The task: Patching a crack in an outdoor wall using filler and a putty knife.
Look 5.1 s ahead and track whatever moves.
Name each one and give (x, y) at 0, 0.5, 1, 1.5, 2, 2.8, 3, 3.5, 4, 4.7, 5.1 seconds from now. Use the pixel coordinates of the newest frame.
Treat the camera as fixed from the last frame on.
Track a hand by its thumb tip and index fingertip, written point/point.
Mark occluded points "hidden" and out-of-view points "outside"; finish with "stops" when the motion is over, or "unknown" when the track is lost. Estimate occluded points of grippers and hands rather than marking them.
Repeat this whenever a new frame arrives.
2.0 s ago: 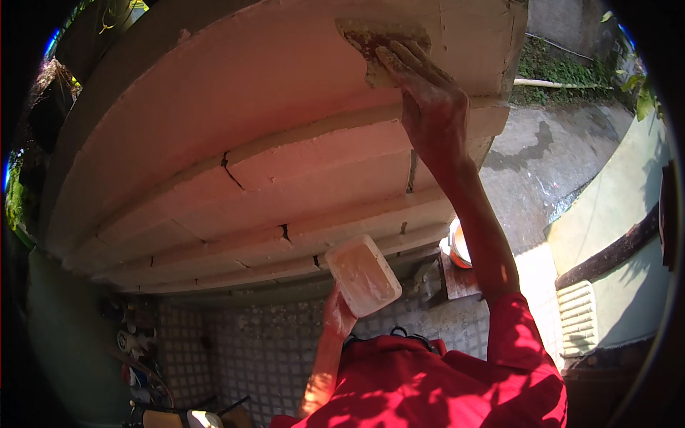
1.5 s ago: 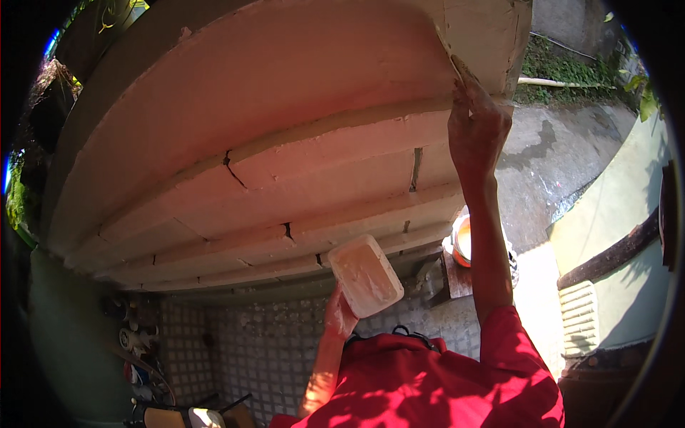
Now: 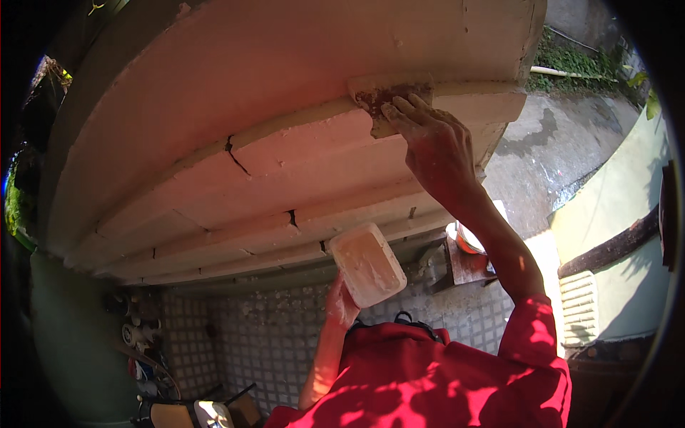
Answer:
worn metal putty scraper: (390, 101) (427, 43) (449, 7) (443, 6) outside outside (373, 5) outside (347, 10) (355, 9) (312, 40)
rectangular plastic filler tub: (367, 264) (361, 264) (360, 263) (359, 263) (358, 262) (348, 262) (343, 261) stops
right hand: (419, 128)/(390, 104) (467, 53)/(451, 33) (431, 37)/(430, 22) (434, 38)/(428, 23) (427, 26)/(427, 29) (416, 28)/outside (411, 39)/(378, 9) (394, 30)/outside (387, 42)/(358, 16) (384, 44)/(378, 26) (327, 89)/(323, 79)

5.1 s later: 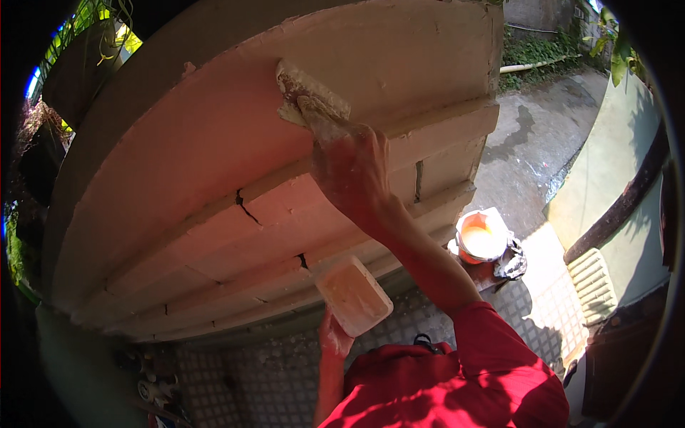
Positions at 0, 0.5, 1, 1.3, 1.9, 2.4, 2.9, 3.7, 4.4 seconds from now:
worn metal putty scraper: (307, 93) (314, 106) (311, 123) (410, 67) (396, 119) (290, 115) (259, 116) (359, 74) (327, 114)
rectangular plastic filler tub: (353, 296) (350, 298) (347, 300) (345, 301) (346, 299) (348, 297) (339, 301) (349, 291) (344, 299)
right hand: (327, 138)/(322, 129) (343, 128)/(333, 105) (346, 144)/(334, 127) (412, 110)/(402, 86) (426, 134)/(403, 120) (309, 147)/(296, 125) (272, 163)/(259, 129) (357, 110)/(348, 87) (361, 135)/(332, 121)

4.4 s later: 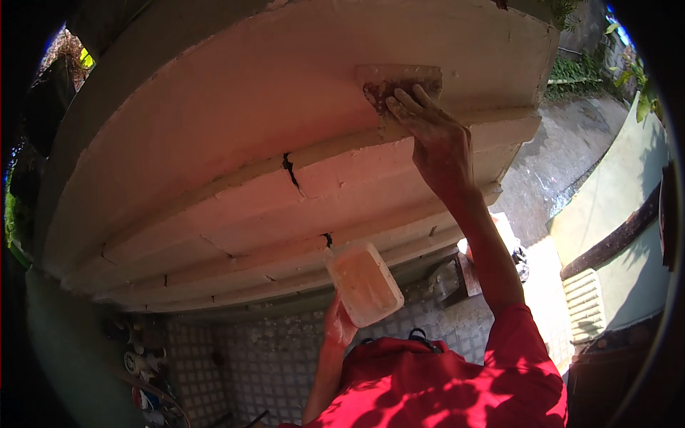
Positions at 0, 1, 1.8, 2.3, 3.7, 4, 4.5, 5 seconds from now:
worn metal putty scraper: (397, 90) (329, 76) (405, 138) (450, 250) (472, 257) (464, 267) (465, 267) (521, 168)
rectangular plastic filler tub: (365, 285) (351, 287) (356, 284) (402, 277) (462, 267) (463, 270) (464, 266) (457, 260)
left hand: (336, 293)/(348, 280) (322, 298)/(333, 283) (326, 292)/(338, 279) (370, 279)/(380, 265) (446, 271)/(437, 256) (448, 272)/(439, 256) (449, 270)/(441, 256) (437, 264)/(441, 254)
right hand: (427, 118)/(403, 97) (327, 122)/(321, 96) (427, 159)/(421, 139) (474, 254)/(469, 240) (481, 253)/(478, 244) (474, 264)/(470, 255) (475, 262)/(468, 252) (538, 176)/(534, 163)

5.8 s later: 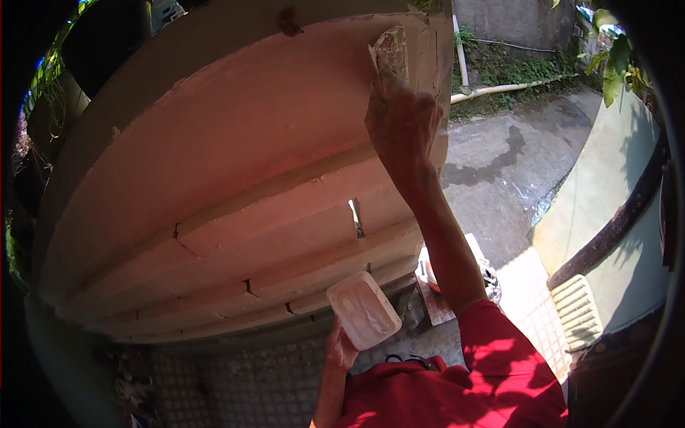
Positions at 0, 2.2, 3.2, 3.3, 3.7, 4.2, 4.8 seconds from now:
worn metal putty scraper: (390, 56) (264, 104) (350, 89) (349, 51) (336, 50) (347, 82) (290, 93)
right hand: (379, 85)/(378, 80) (300, 129)/(299, 121) (378, 101)/(349, 79) (376, 84)/(347, 62) (369, 88)/(342, 66) (373, 109)/(349, 88) (320, 119)/(308, 97)

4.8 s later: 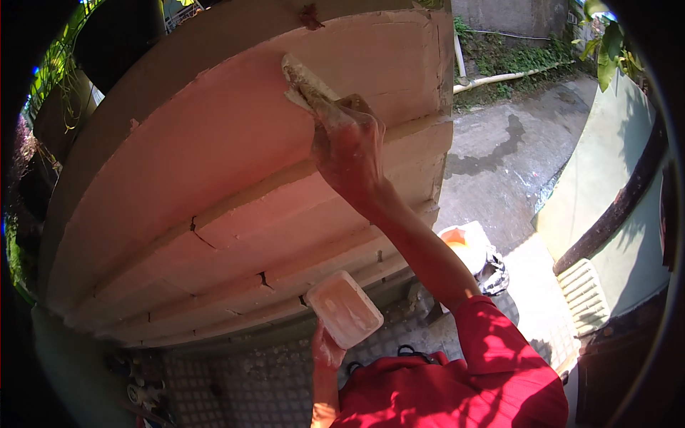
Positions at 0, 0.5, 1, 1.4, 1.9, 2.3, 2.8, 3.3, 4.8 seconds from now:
worn metal putty scraper: (307, 86) (294, 99) (306, 116) (372, 72) (345, 95) (394, 254) (410, 292) (416, 291) (373, 314)
rectangular plastic filler tub: (345, 309) (340, 312) (341, 314) (343, 315) (348, 312) (368, 297) (394, 307) (387, 311) (367, 317)
right hand: (337, 109)/(324, 89) (325, 120)/(310, 95) (327, 145)/(317, 121) (372, 106)/(366, 80) (358, 124)/(347, 101) (402, 261)/(401, 250) (419, 289)/(417, 278) (423, 286)/(424, 265) (393, 312)/(381, 292)

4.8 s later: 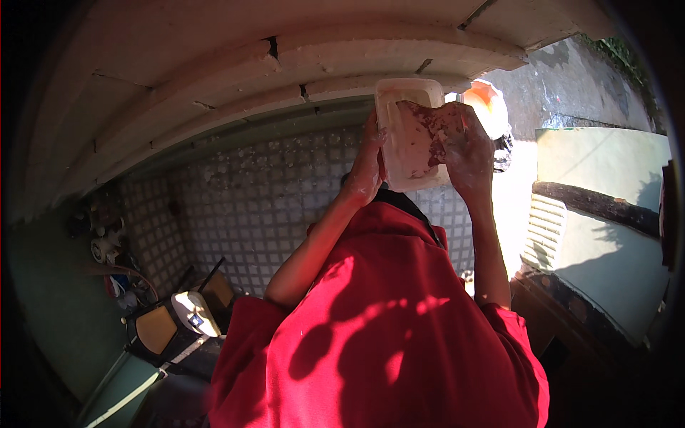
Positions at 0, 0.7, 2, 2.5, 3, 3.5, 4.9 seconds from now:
worn metal putty scraper: (429, 135) (413, 133) (593, 61) (593, 55) (515, 77) (605, 69) outside
rectangular plastic filler tub: (412, 134) (410, 129) (444, 95) (441, 100) (468, 89) (464, 98) (430, 97)
left hand: (385, 129)/(384, 108) (385, 122)/(380, 102) (414, 89)/(423, 80) (414, 92)/(420, 84) (450, 79)/(442, 65) (437, 87)/(435, 75) (418, 79)/(419, 76)
right hand: (458, 143)/(452, 111) (433, 138)/(435, 108) (600, 78)/(609, 77) (597, 73)/(610, 77) (529, 93)/(542, 80) (603, 83)/(617, 91) (536, 24)/(554, 5)

